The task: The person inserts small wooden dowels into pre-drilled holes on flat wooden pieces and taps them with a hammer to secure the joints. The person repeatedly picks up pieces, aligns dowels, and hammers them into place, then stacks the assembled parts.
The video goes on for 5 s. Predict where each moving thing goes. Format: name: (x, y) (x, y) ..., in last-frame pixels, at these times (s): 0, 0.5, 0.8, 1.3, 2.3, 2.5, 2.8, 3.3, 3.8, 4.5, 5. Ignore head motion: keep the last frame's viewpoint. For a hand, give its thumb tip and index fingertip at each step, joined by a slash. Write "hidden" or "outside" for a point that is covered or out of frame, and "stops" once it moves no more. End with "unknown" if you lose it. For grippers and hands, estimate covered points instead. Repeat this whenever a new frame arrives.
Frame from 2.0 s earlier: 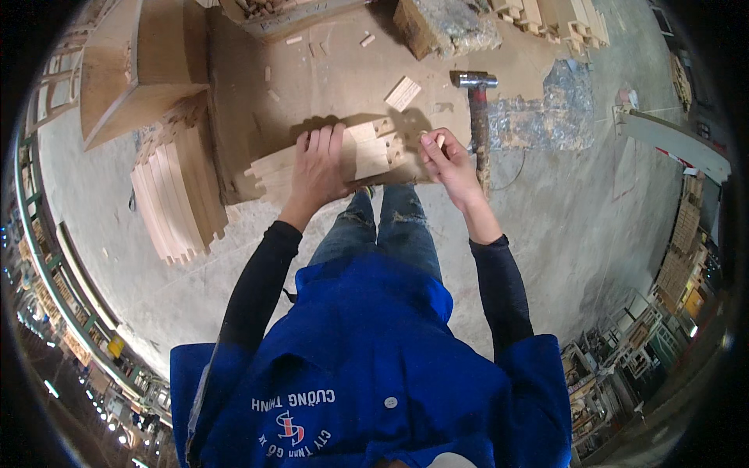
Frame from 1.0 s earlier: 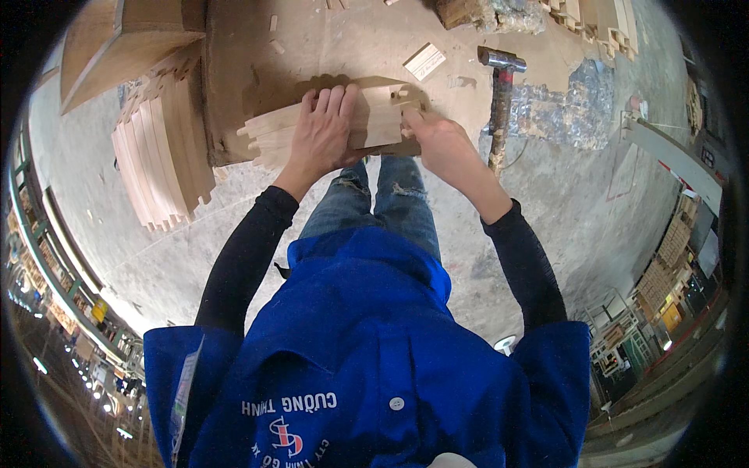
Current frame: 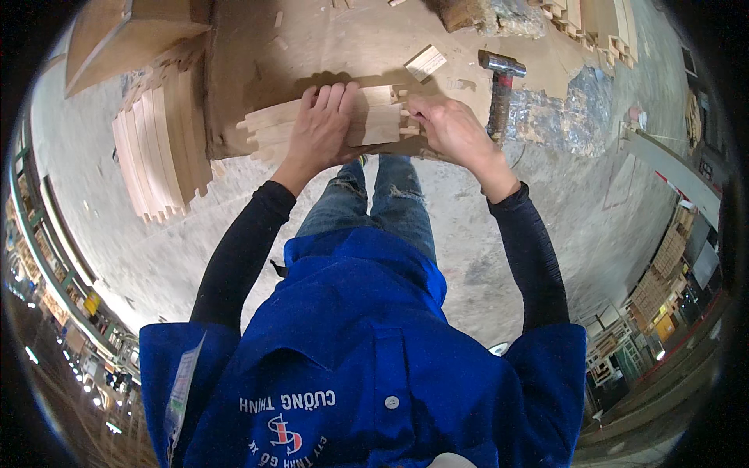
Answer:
hammer with red-collared wooden handle: (500, 103) (500, 103) (500, 103) (500, 103) (502, 108) (503, 107) (462, 201) (437, 185) (457, 183) (505, 182) (454, 150)
small wooden dowel: hidden hidden (446, 84) (398, 93) hidden hidden hidden hidden hidden hidden hidden
left hand: (369, 148)/(353, 85) (364, 147)/(353, 85) (362, 143)/(354, 83) (366, 143)/(354, 84) (367, 145)/(348, 82) (367, 145)/(345, 84) (371, 140)/(349, 84) (369, 135)/(351, 83) (369, 130)/(352, 76) (370, 134)/(352, 81) (369, 136)/(352, 83)
right hand: (423, 119)/(415, 110) (421, 104)/(421, 90) (434, 88)/(432, 71) (405, 96)/(408, 90) (489, 89)/(509, 86) (488, 93)/(502, 99) (468, 163)/(445, 181) (432, 157)/(432, 164) (457, 149)/(450, 158) (494, 152)/(482, 150) (465, 132)/(455, 131)

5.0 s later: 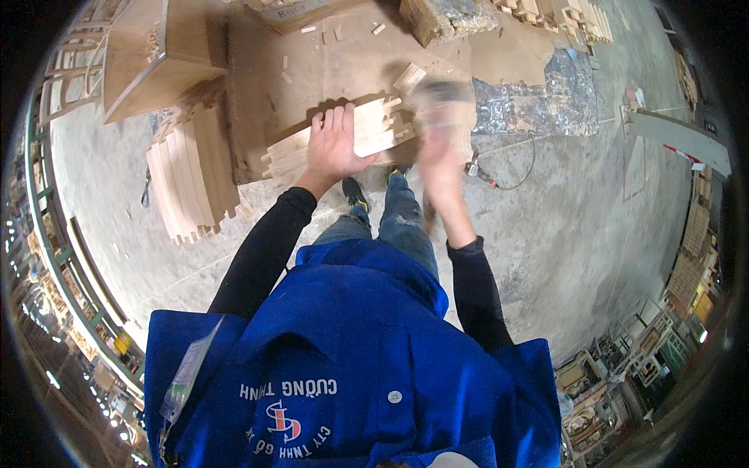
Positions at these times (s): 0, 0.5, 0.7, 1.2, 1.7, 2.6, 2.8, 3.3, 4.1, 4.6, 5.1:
bundle of curved wooden slats: (335, 137) (332, 138) (331, 141) (331, 140) (331, 139) (318, 176) (288, 201) (274, 227) (264, 233) (269, 242) (266, 279)
hammer with red-collared wooden handle: (439, 138) (408, 138) (527, 148) (519, 177) (529, 197) (435, 404) stops
small flat wooden block: (410, 78) (410, 78) (410, 78) (410, 78) (410, 78) (411, 80) (411, 80) (406, 68) (345, 105) (368, 97) (365, 88)
left hand: (375, 152)/(352, 107) (374, 152)/(349, 107) (373, 150)/(347, 106) (374, 148)/(347, 106) (374, 147)/(347, 104) (340, 184)/(307, 109) (319, 218)/(287, 128) (307, 254)/(261, 130) (309, 270)/(256, 97) (311, 273)/(266, 102) (318, 297)/(259, 140)
right hand: (450, 125)/(445, 130) (404, 132)/(419, 137) (538, 109)/(504, 123) (526, 138)/(495, 147) (532, 118)/(497, 127) (417, 87)/(403, 63) (412, 87)/(406, 62) (448, 113)/(435, 58) (387, 215)/(349, 125) (400, 211)/(375, 130) (386, 227)/(367, 143)

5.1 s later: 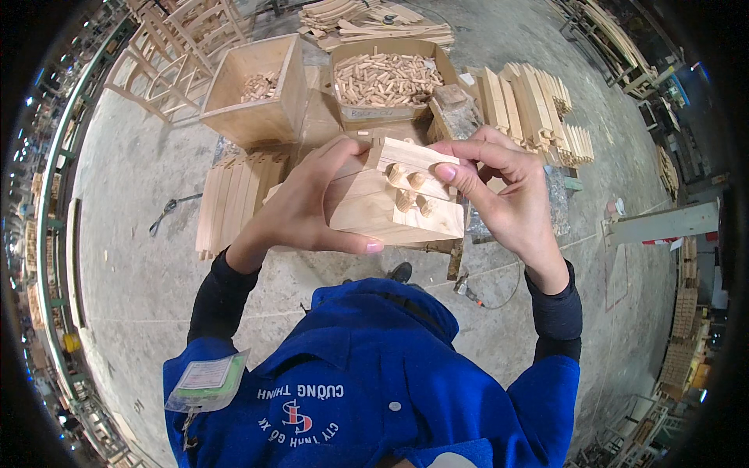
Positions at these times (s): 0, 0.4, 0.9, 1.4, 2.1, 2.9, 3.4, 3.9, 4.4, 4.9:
bundle of curved wooden slats: (369, 204) (370, 201) (378, 198) (379, 197) (384, 162) (524, 126) (506, 103) stops
small flat wooden block: (418, 157) (419, 156) (434, 138) (431, 138) (407, 205) (416, 209) stops
left hand: (374, 251)/(371, 157) (378, 250)/(374, 157) (375, 258)/(378, 154) (381, 253)/(383, 158) (399, 110)/(411, 124) (536, 92)/(532, 106) (517, 90)/(514, 101) (533, 159)/(527, 147) (263, 207)/(228, 197) (269, 209)/(236, 196)
right hand: (438, 173)/(434, 150) (438, 170)/(434, 149) (453, 148)/(450, 127) (453, 147)/(450, 128) (413, 200)/(420, 173) (563, 166)/(552, 167) (541, 119)/(536, 123) (563, 153)/(555, 153) (551, 232)/(549, 230) (461, 234)/(463, 228)

